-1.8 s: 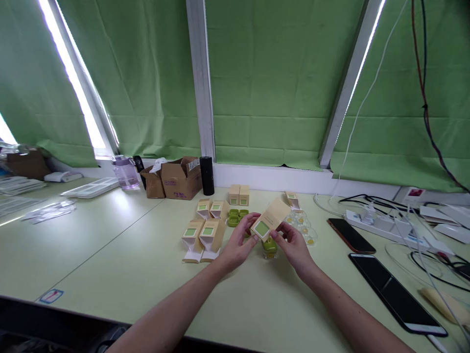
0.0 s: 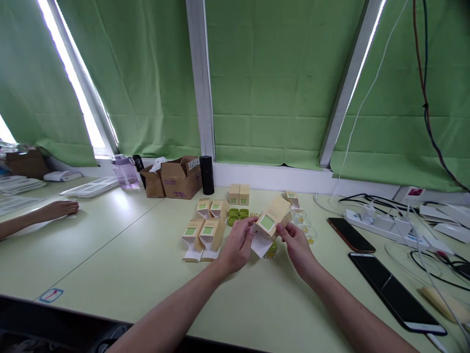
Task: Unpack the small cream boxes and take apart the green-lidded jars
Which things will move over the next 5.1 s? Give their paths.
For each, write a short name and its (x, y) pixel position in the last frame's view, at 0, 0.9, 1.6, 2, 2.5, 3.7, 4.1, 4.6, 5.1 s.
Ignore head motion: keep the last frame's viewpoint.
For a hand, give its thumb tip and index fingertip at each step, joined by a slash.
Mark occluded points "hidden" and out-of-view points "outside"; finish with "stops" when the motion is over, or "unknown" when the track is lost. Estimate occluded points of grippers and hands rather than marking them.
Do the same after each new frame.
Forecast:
small cream box with green label: (272, 219) (273, 222) (273, 226) (271, 226) (268, 238) (246, 205) (246, 206) (248, 206) (267, 192)
left hand: (254, 229)/(259, 220) (262, 232)/(263, 222) (263, 242)/(267, 226) (263, 231)/(261, 229) (249, 231)/(254, 232) (246, 214)/(243, 213) (247, 213)/(243, 214) (250, 213)/(245, 216) (245, 211)/(244, 212)
right hand: (277, 223)/(273, 226) (279, 223)/(271, 228) (277, 225)/(272, 224) (275, 227)/(271, 226) (277, 234)/(277, 221) (265, 232)/(261, 223) (264, 229)/(262, 225) (264, 234)/(259, 231) (273, 194)/(271, 198)

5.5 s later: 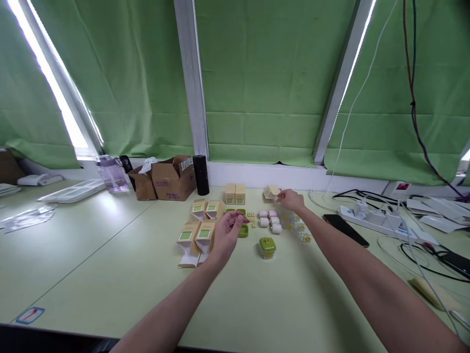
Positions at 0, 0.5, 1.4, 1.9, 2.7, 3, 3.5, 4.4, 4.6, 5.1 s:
green jar lid with yellow loop: (267, 244) (267, 244) (267, 244) (267, 244) (267, 244) (272, 231) (273, 229) (260, 234) (258, 234) (256, 233)
clear plastic jar body: (267, 254) (267, 254) (267, 254) (267, 254) (267, 253) (269, 236) (272, 238) (266, 236) stops
left hand: (244, 215)/(243, 216) (246, 216)/(245, 217) (247, 216)/(245, 217) (255, 233)/(253, 223) (260, 252)/(260, 234) (252, 232)/(253, 225) (253, 229)/(253, 227) (257, 230)/(253, 227) (256, 229)/(252, 229) (253, 227)/(249, 229)
right hand: (281, 199)/(278, 198) (279, 200)/(274, 195) (269, 200)/(270, 201) (276, 206)/(272, 210) (270, 257)/(265, 238) (277, 236)/(268, 226) (281, 229)/(267, 220) (260, 245)/(271, 218) (259, 248)/(268, 219) (260, 249)/(265, 221)

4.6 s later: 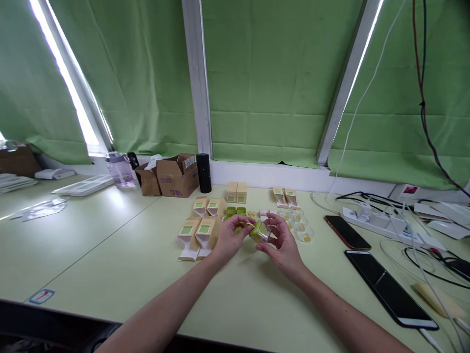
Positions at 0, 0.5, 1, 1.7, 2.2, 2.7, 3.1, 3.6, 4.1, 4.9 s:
green jar lid with yellow loop: (256, 229) (254, 229) (252, 224) (240, 216) (241, 216) (241, 217) (242, 220) (253, 233) (261, 227) (261, 227)
clear plastic jar body: (263, 232) (261, 233) (266, 231) (284, 216) (290, 230) (291, 231) (296, 233) (306, 236) stops
white cylindrical jar insert: (261, 231) (260, 231) (259, 228) (247, 218) (248, 219) (249, 220) (250, 223) (259, 234) (270, 231) (269, 229)
left hand: (254, 226)/(251, 226) (252, 224)/(248, 226) (249, 220)/(244, 223) (238, 211)/(233, 216) (239, 211)/(234, 217) (239, 211)/(234, 217) (242, 215)/(237, 222) (253, 227)/(246, 232) (248, 217)/(243, 231) (252, 224)/(251, 221)
right hand: (257, 244)/(267, 217) (258, 246)/(264, 219) (262, 239)/(268, 216) (287, 219)/(288, 220) (302, 232)/(297, 236) (303, 234)/(299, 238) (286, 224)/(279, 220) (266, 238)/(255, 228) (267, 232)/(266, 224) (266, 232)/(269, 224)

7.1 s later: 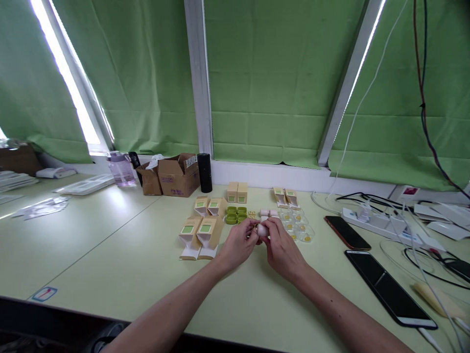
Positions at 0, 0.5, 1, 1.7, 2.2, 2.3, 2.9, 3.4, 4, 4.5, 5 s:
green jar lid with yellow loop: (256, 230) (258, 229) (254, 223) (250, 217) (249, 217) (250, 217) (248, 217) (249, 216) (249, 217) (249, 218) (256, 223)
white cylindrical jar insert: (262, 230) (266, 229) (278, 218) (280, 222) (274, 221) (272, 223) (265, 227) stops
left hand: (258, 231)/(264, 228) (262, 238)/(261, 222) (255, 228)/(251, 216) (248, 221)/(245, 211) (249, 221)/(245, 211) (248, 221)/(245, 210) (248, 221)/(244, 210) (248, 221)/(244, 210) (249, 221)/(244, 211) (249, 223)/(245, 212) (258, 232)/(251, 218)
right hand: (267, 236)/(258, 225) (266, 234)/(264, 225) (284, 217)/(276, 217) (278, 225)/(278, 215) (276, 226)/(273, 216) (275, 227)/(268, 218) (272, 228)/(266, 226) (272, 229)/(265, 228) (271, 229)/(264, 226) (276, 228)/(270, 220) (260, 235)/(264, 218)

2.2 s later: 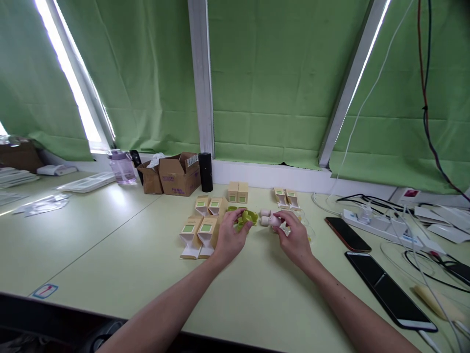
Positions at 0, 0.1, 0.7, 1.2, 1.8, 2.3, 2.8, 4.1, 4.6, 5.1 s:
green jar lid with yellow loop: (250, 217) (251, 217) (249, 217) (250, 217) (250, 217) (250, 218) (258, 224) (267, 230) stops
white cylindrical jar insert: (275, 222) (273, 224) (266, 227) (266, 228) (266, 228) (268, 228) (268, 228) hidden hidden hidden
left hand: (250, 221)/(246, 211) (249, 221)/(246, 211) (249, 221)/(245, 210) (249, 221)/(245, 210) (250, 221)/(245, 211) (250, 223)/(246, 212) (259, 232)/(252, 218) (257, 232)/(255, 228) (258, 232)/(260, 224) (256, 229)/(259, 227)
right hand: (277, 226)/(274, 217) (276, 228)/(269, 219) (273, 228)/(266, 227) (272, 230)/(266, 228) (272, 229)/(265, 226) (277, 228)/(271, 220) (261, 235)/(265, 218) (264, 238)/(268, 224) (265, 237)/(265, 222) (264, 238)/(263, 220)

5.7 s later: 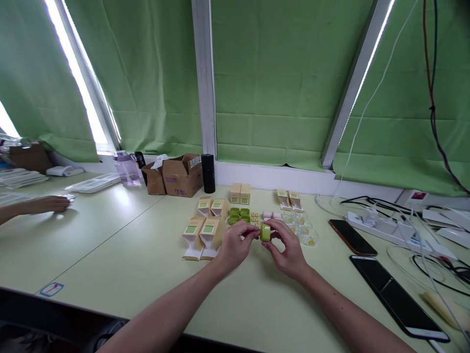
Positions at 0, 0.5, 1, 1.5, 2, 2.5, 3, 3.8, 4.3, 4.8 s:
left hand: (257, 231)/(261, 234) (257, 232)/(261, 234) (258, 234)/(258, 221) (262, 238)/(263, 220) (261, 236)/(262, 221) (261, 240)/(267, 227) (261, 240)/(267, 228) (260, 239)/(266, 228) stops
right hand: (266, 242)/(264, 224) (266, 241)/(263, 224) (269, 234)/(267, 216) (272, 239)/(267, 220) (273, 235)/(267, 226) (272, 234)/(265, 234) (272, 234)/(267, 236) stops

